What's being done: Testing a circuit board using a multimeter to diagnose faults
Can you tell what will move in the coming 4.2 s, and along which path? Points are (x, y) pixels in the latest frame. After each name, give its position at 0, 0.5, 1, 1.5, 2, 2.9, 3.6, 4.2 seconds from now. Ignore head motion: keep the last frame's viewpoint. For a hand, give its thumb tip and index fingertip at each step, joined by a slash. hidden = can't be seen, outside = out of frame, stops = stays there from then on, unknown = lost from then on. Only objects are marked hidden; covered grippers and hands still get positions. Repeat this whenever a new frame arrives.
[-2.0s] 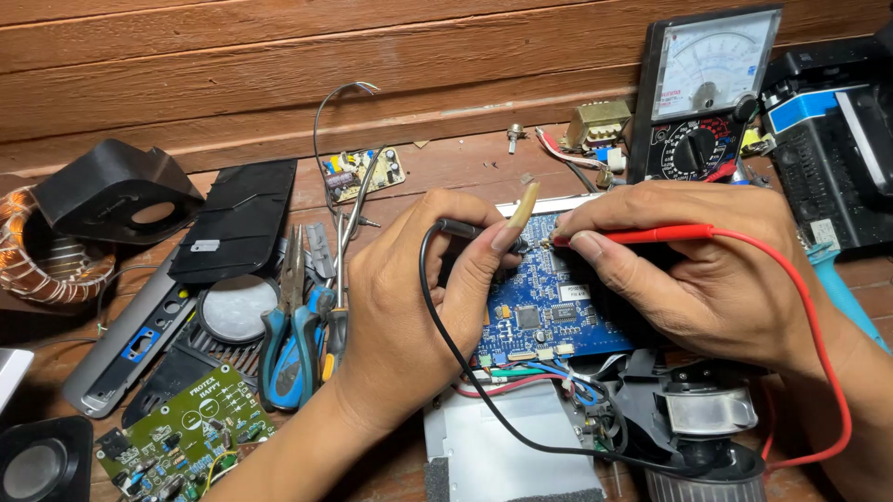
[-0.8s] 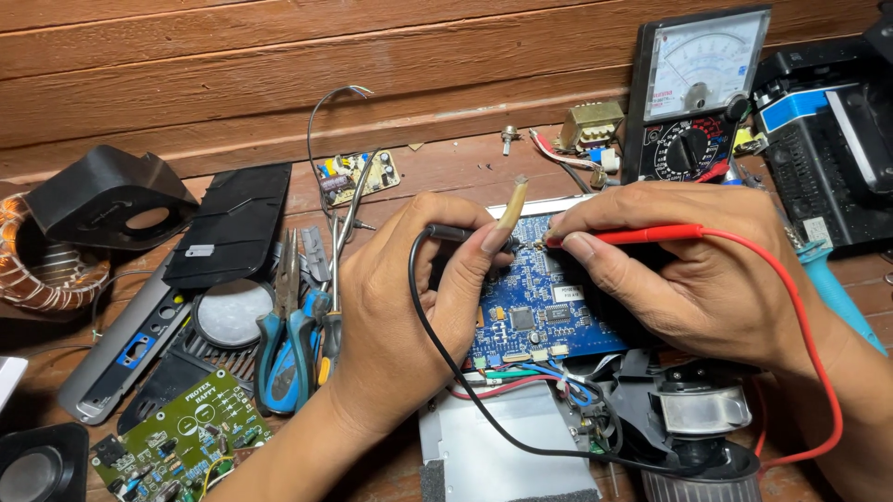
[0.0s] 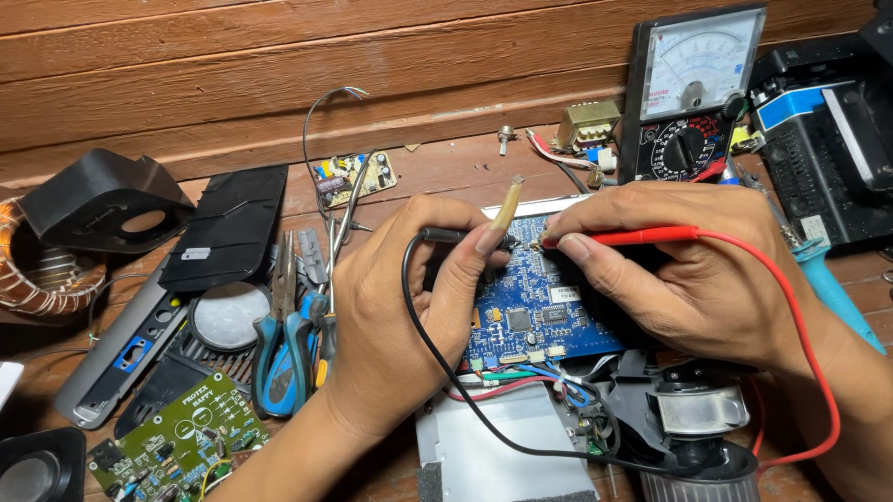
red multimeter probe: (624, 237) (623, 237) (625, 238) (714, 214) (773, 260) (766, 266) (768, 266) (760, 269)
right hand: (573, 241)/(557, 235) (574, 241)/(556, 235) (573, 241)/(557, 236) (648, 211)/(621, 209) (712, 250)/(686, 248) (701, 249)/(686, 246) (705, 251)/(687, 241) (700, 255)/(674, 250)

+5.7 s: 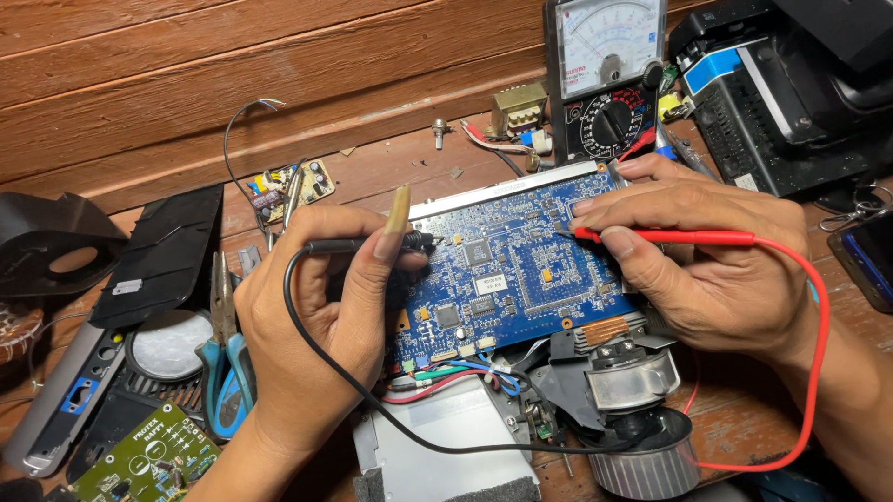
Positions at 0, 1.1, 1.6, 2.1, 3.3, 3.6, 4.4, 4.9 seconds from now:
red multimeter probe: (667, 237) (661, 237) (663, 239) (709, 153) (691, 165) stops
right hand: (609, 229)/(591, 224) (610, 234)/(589, 231) (611, 236)/(590, 232) (652, 153)/(626, 157) (631, 158)/(618, 158) stops

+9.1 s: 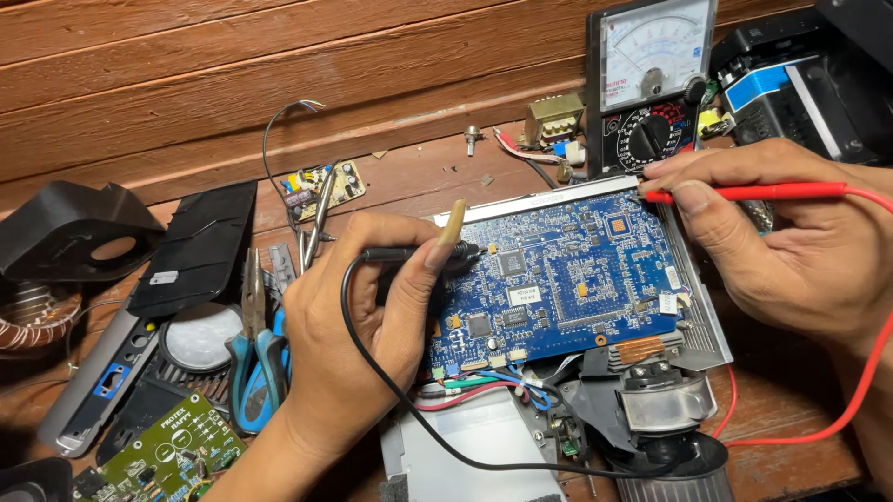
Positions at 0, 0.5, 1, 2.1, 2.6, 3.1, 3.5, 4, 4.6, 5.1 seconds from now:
red multimeter probe: (745, 192) (746, 193) (745, 191) (610, 262) (573, 250) stops
black multimeter probe: (414, 254) (416, 254) (415, 255) (386, 247) stops
left hand: (432, 243)/(433, 247) (434, 241)/(436, 251) (434, 242)/(435, 247) (403, 233)/(411, 243) stops
right hand: (680, 178)/(664, 178) (681, 175)/(662, 179) (682, 179)/(665, 178) (554, 270)/(529, 245) (528, 255)/(504, 242) stops

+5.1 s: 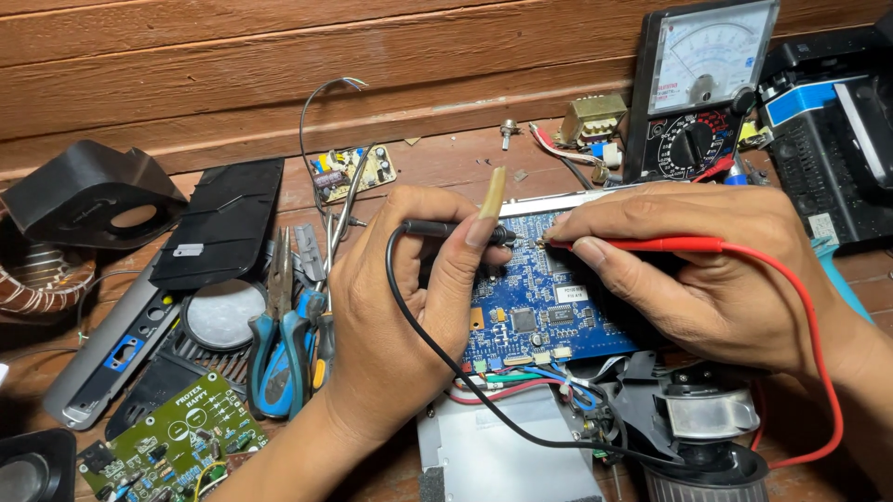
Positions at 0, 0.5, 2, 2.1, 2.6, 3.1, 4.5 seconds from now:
red multimeter probe: (635, 244) (637, 246) (636, 245) (637, 245) (636, 244) (638, 247) (788, 245)
black multimeter probe: (453, 230) (455, 230) (454, 229) (454, 228) (461, 231) (459, 228) (508, 266)
left hand: (478, 218)/(476, 233) (482, 218)/(475, 229) (485, 220)/(479, 228) (480, 222)/(475, 225) (489, 226)/(488, 224) (487, 222)/(482, 226) (533, 262)/(534, 251)
right hand: (586, 245)/(559, 233) (588, 250)/(562, 238) (587, 248)/(560, 233) (586, 251)/(559, 235) (590, 247)/(560, 231) (594, 251)/(562, 236) (725, 231)/(691, 213)

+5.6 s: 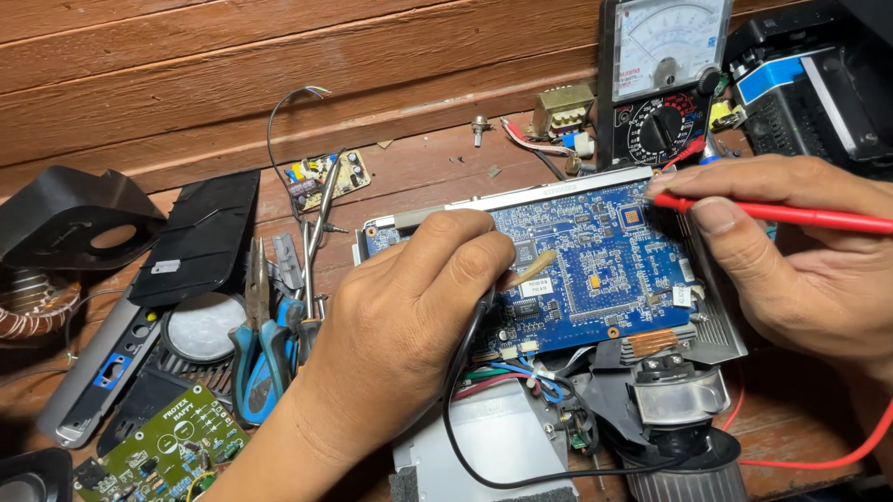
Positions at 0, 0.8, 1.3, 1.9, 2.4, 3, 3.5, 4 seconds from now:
red multimeter probe: (774, 213) (759, 210) (755, 216) (754, 217) (769, 214) (757, 214) stops
left hand: (486, 274)/(507, 253) (466, 285)/(505, 249) (465, 293)/(507, 252) stops

